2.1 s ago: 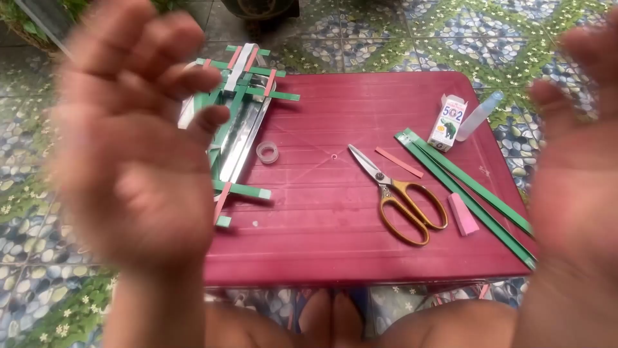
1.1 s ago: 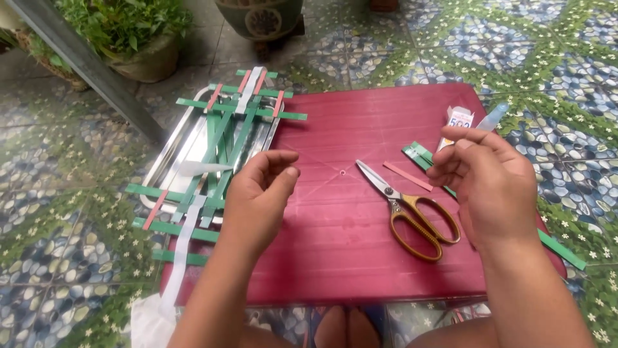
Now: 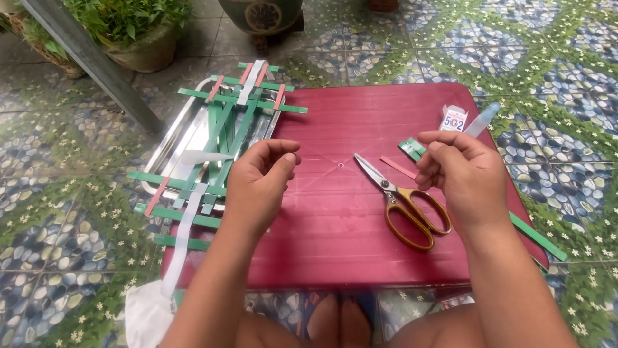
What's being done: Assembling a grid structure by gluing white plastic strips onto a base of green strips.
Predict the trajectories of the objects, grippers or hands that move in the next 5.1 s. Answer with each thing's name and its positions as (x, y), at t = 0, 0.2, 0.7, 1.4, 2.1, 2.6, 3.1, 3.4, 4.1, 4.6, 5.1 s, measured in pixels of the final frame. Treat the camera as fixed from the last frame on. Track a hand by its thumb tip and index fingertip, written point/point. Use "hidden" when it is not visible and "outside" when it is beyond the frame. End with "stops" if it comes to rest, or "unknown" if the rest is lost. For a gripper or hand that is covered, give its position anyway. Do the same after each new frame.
gold-handled scissors: (403, 200) (403, 200) (403, 200) (403, 200) (403, 200) (403, 200) (403, 200) (400, 200) (380, 190) (275, 128) (242, 125)
white blade-shaped tool: (206, 157) (206, 157) (215, 156) (225, 156) (159, 141) (165, 145) (170, 145) (167, 145) (172, 144) (177, 144) (182, 143)
left hand: (289, 158)/(299, 150) (289, 159)/(295, 152) (238, 172)/(229, 154) (209, 163)/(220, 148) (162, 151)/(153, 131) (175, 151)/(150, 130) (178, 150)/(174, 140) (175, 152)/(172, 139) (178, 147)/(179, 135) (182, 149)/(176, 134) (189, 150)/(180, 133)
right hand: (434, 147)/(418, 141) (435, 146)/(420, 140) (438, 147)/(421, 142) (439, 146)/(422, 141) (435, 148)/(418, 142) (434, 149)/(417, 141) (413, 172)/(405, 173) (403, 195)/(410, 196) (389, 208)/(398, 210) (289, 141)/(300, 136) (255, 131)/(263, 124)

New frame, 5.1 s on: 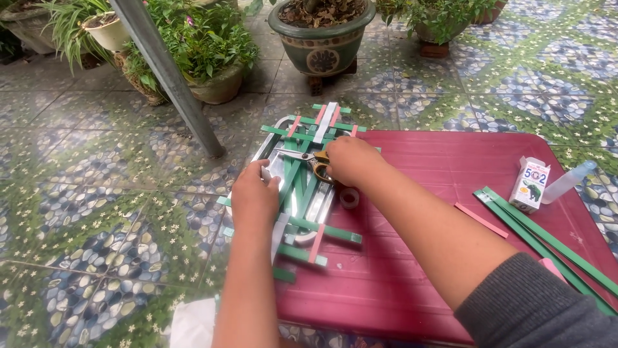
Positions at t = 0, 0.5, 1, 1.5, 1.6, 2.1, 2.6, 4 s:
pink rectangular block: (551, 268) (551, 268) (551, 268) (551, 268) (562, 286) (586, 255) (596, 257) (570, 252)
left hand: (273, 181)/(266, 164) (276, 184)/(264, 165) (290, 180)/(251, 159) (385, 194)/(384, 188) (414, 205)/(411, 205) (427, 237)/(425, 236) (436, 253)/(433, 253) (419, 235)/(418, 231)
right hand: (331, 168)/(337, 161) (332, 166)/(338, 157) (360, 210)/(359, 199) (562, 264)/(562, 265) (551, 264)/(565, 265) (591, 260)/(592, 269) (561, 270)/(591, 251) (547, 262)/(556, 264)

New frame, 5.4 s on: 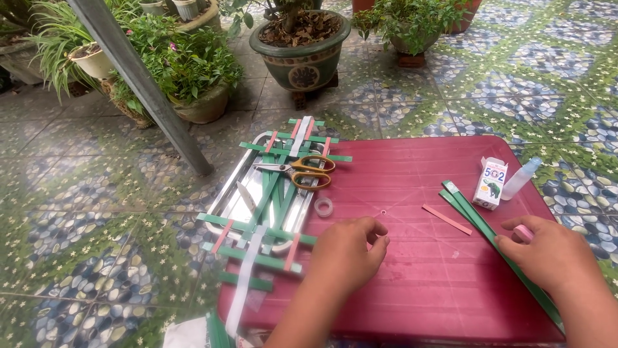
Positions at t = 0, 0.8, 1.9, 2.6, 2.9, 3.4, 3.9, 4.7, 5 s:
pink rectangular block: (522, 233) (506, 232) (489, 232) (468, 234) (465, 234) (468, 240) (436, 252) stops
short pink strip: (447, 219) (447, 219) (447, 219) (444, 232) (441, 234) (431, 231) (399, 237) stops
pair of long green strips: (496, 243) (474, 221) (524, 256) stops
left hand: (384, 241)/(382, 236) (385, 241)/(383, 236) (384, 240)/(383, 236) (386, 243)/(385, 239) (387, 243)/(386, 240) (395, 238)/(394, 233) (397, 227)/(387, 228) (392, 224)/(387, 227) (396, 221)/(389, 243)
right hand: (501, 237)/(504, 232) (488, 231)/(482, 227) (471, 231)/(476, 227) (466, 249)/(465, 241) (467, 249)/(461, 240) (452, 247)/(447, 256) (407, 254)/(411, 264) (406, 252)/(410, 272) (408, 250)/(410, 274)

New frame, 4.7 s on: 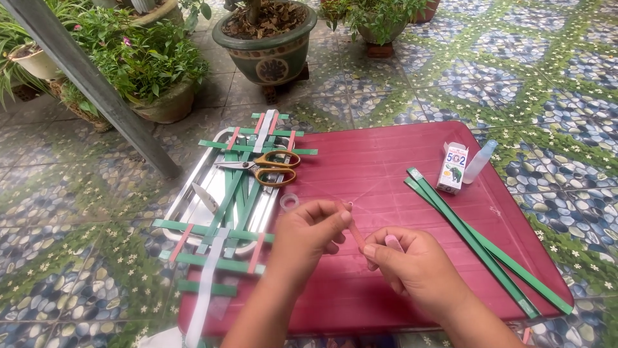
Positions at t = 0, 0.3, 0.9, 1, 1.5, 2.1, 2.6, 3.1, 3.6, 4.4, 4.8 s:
gold-handled scissors: (262, 167) (262, 167) (262, 167) (262, 167) (262, 167) (262, 167) (262, 167) (262, 167) (262, 167) (283, 159) (285, 157)
pink rectangular block: (393, 243) (392, 242) (394, 239) (394, 239) (393, 243) (396, 241) (466, 200) (479, 210) (492, 219) stops
short pink strip: (356, 233) (355, 234) (355, 228) (357, 229) (358, 229) (357, 228) (352, 229) (359, 238) (381, 223) (389, 215) (392, 211)
left hand: (351, 217)/(346, 220) (355, 214)/(348, 237) (353, 216)/(357, 220) (354, 218)/(360, 221) (354, 219)/(368, 223) (355, 215)/(363, 208) (350, 217)/(353, 230) (358, 228)/(356, 229) (349, 221)/(347, 217) (282, 209)/(295, 162) (286, 186)/(299, 167)
right hand: (367, 244)/(371, 264) (368, 242)/(371, 266) (375, 241)/(370, 264) (374, 242)/(371, 263) (370, 246)/(373, 262) (374, 244)/(377, 266) (469, 199)/(466, 202) (435, 205)/(433, 198) (378, 234)/(361, 232) (390, 229)/(373, 232) (395, 226)/(377, 231)

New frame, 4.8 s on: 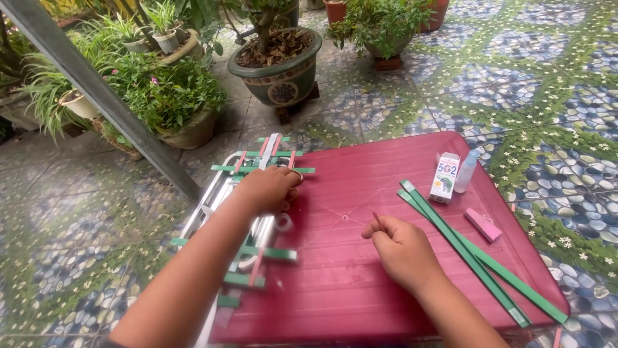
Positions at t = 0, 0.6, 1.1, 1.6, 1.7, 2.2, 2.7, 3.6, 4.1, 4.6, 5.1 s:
gold-handled scissors: (285, 176) (380, 183) (364, 232) (373, 227) (373, 227) (374, 226) (374, 226) (447, 198) (394, 218) (304, 202) (255, 178)
green, pink and white strip grid: (246, 220) (246, 220) (246, 220) (245, 212) (245, 214) (245, 213) (249, 213) (348, 232) (347, 238) stops
short pink strip: (378, 221) (443, 197) (423, 206) (404, 215) (404, 216) (405, 215) (405, 216) (490, 193) (431, 208) (393, 219) (397, 218)
left hand: (285, 203)/(298, 184) (399, 216)/(397, 207) (377, 287)/(394, 279) (271, 211)/(246, 190) (264, 210)/(241, 191) (253, 209)/(235, 193) (271, 201)/(239, 190) (370, 229)/(332, 218) (366, 215)/(364, 219) (285, 211)/(304, 209) (250, 188)/(254, 179)
right hand: (380, 235)/(365, 241) (429, 213)/(411, 206) (370, 219)/(359, 235) (377, 223)/(372, 236) (377, 224)/(383, 236) (378, 222)/(377, 235) (378, 224)/(369, 237) (454, 199)/(458, 209) (399, 219)/(384, 225) (375, 218)/(354, 219) (377, 218)/(359, 219)

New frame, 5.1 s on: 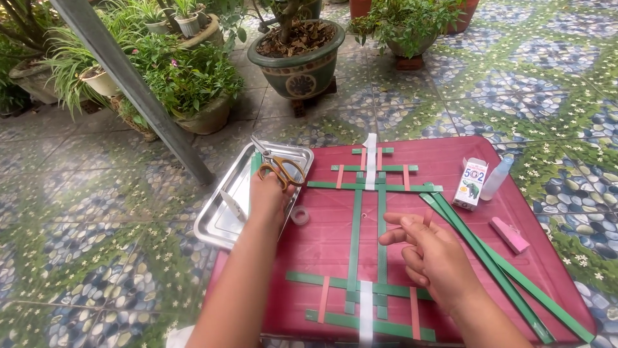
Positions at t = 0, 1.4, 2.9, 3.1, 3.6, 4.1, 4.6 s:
gold-handled scissors: (276, 166) (267, 178) stops
green, pink and white strip grid: (369, 235) (366, 232) (364, 211) stops
short pink strip: (427, 219) (440, 227) (419, 243) (411, 275) (399, 282) (401, 286) (393, 306)
left hand: (271, 176)/(275, 168) (365, 306)/(362, 269) (379, 294)/(377, 263) (379, 326)/(379, 262) (378, 289)/(376, 263) (370, 296)/(374, 264) (369, 306)/(373, 267)
right hand: (407, 218)/(385, 217) (450, 227)/(427, 236) (421, 243)/(415, 256) (403, 257)/(411, 282) (396, 273)/(401, 279) (397, 280)/(394, 280) (393, 302)/(391, 285)

